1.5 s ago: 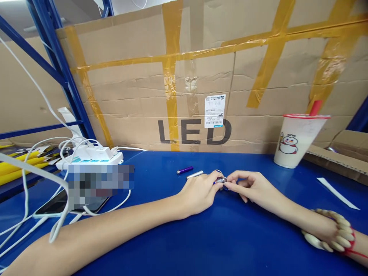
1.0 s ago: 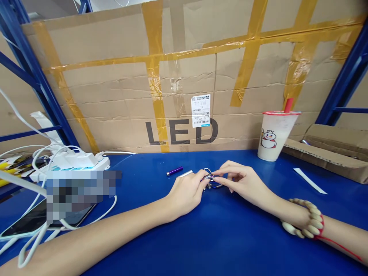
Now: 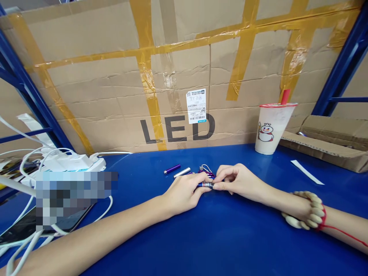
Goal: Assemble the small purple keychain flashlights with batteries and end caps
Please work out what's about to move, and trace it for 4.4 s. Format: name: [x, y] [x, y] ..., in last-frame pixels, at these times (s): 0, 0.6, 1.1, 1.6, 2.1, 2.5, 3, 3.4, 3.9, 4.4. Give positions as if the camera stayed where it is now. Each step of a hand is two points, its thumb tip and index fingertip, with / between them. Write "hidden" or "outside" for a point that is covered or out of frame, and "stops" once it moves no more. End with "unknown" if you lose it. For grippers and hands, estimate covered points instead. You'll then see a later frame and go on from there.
left hand: [209, 188]/[213, 186] [209, 187]/[211, 186] [208, 183]/[212, 180] [207, 179]/[210, 177] [208, 181]/[212, 181] [210, 182]/[213, 184] [211, 187]/[215, 189] [209, 185]/[214, 186] [210, 184]/[216, 183] [209, 181]/[214, 181]
right hand: [212, 187]/[213, 188] [209, 186]/[218, 191] [209, 182]/[216, 187] [208, 180]/[212, 181] [211, 180]/[215, 181] [212, 182]/[217, 184] [214, 189]/[219, 188] [213, 187]/[218, 189] [211, 183]/[220, 187] [211, 179]/[219, 183]

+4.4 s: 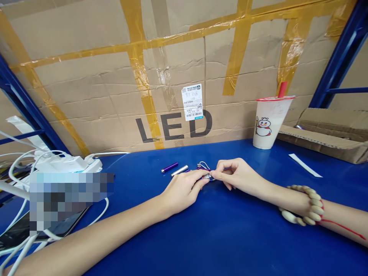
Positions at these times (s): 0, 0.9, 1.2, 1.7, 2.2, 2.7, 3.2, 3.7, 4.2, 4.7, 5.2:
blue keychain flashlight body: [206, 176] [205, 181] [205, 182] [206, 178] [204, 179] [205, 178] [201, 173] [195, 170] [190, 167] stops
left hand: [207, 179]/[212, 178] [209, 186]/[210, 184] [211, 187]/[211, 181] [208, 181]/[210, 179] [209, 184]/[211, 179] [208, 179]/[211, 178] [205, 175]/[205, 173] [201, 172]/[197, 169] [197, 166]/[192, 169] stops
right hand: [208, 177]/[217, 180] [207, 180]/[222, 186] [208, 180]/[214, 178] [210, 176]/[213, 177] [209, 178]/[211, 178] [210, 176]/[213, 177] [207, 177]/[209, 178] [208, 176]/[203, 170] [210, 179]/[200, 171] stops

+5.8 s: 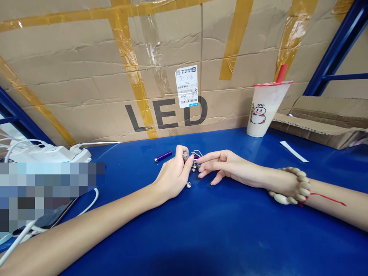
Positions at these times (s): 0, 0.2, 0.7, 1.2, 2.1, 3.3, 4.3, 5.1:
silver button battery: [189, 185] [189, 185] [189, 185] [189, 185] hidden [198, 174] stops
right hand: [203, 167]/[194, 162] [202, 161]/[193, 161] [202, 167]/[192, 160] [203, 174]/[191, 159] [202, 207]/[184, 188] [201, 176]/[197, 174] stops

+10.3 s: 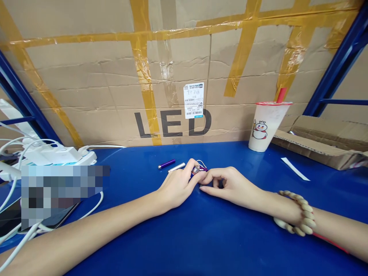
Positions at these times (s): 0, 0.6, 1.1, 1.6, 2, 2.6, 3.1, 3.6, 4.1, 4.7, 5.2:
blue keychain flashlight body: [195, 170] [194, 169] [198, 171] [200, 172] [201, 173] [202, 177] [202, 173] [201, 170] [202, 174] [202, 179] [201, 178]
silver button battery: [201, 185] [201, 180] [207, 168] [207, 170] [206, 170] [209, 178] [207, 174] [205, 170] [207, 174] [207, 179] [206, 178]
left hand: [203, 170]/[197, 172] [201, 168]/[197, 171] [204, 172]/[201, 176] [205, 176]/[202, 175] [205, 176]/[207, 174] [205, 178]/[207, 176] [203, 175]/[208, 172] [201, 169]/[207, 170] [203, 175]/[206, 174] [205, 182]/[206, 180] [203, 179]/[203, 179]
right hand: [201, 188]/[203, 188] [202, 184]/[200, 183] [206, 170]/[203, 166] [206, 174]/[206, 168] [207, 173]/[206, 172] [206, 184]/[211, 180] [204, 179]/[210, 179] [208, 174]/[207, 170] [212, 173]/[209, 176] [207, 179]/[212, 180] [205, 177]/[213, 179]

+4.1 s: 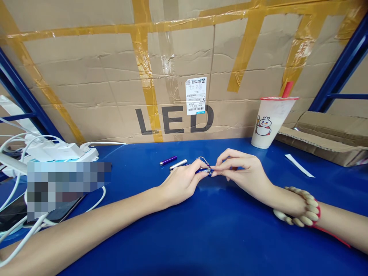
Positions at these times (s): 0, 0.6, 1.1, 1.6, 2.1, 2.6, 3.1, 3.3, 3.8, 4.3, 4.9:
blue keychain flashlight body: [204, 170] [205, 175] [203, 174] [203, 174] [202, 171] [196, 162] [185, 152] [186, 155] [199, 164] [199, 168] [199, 168]
left hand: [205, 171]/[209, 170] [208, 178]/[208, 176] [206, 175]/[205, 175] [206, 176]/[206, 174] [207, 172]/[209, 168] [200, 162]/[199, 162] [190, 152]/[189, 158] [198, 158]/[189, 159] [201, 169]/[200, 168] [203, 172]/[203, 172] [204, 172]/[202, 173]
right hand: [215, 168]/[212, 172] [210, 175]/[215, 176] [208, 173]/[215, 175] [207, 174]/[216, 175] [208, 170]/[214, 174] [214, 168]/[214, 167] [210, 175]/[213, 177] [210, 173]/[210, 175] [210, 176]/[205, 171] [207, 179]/[203, 178] [208, 178]/[205, 179]

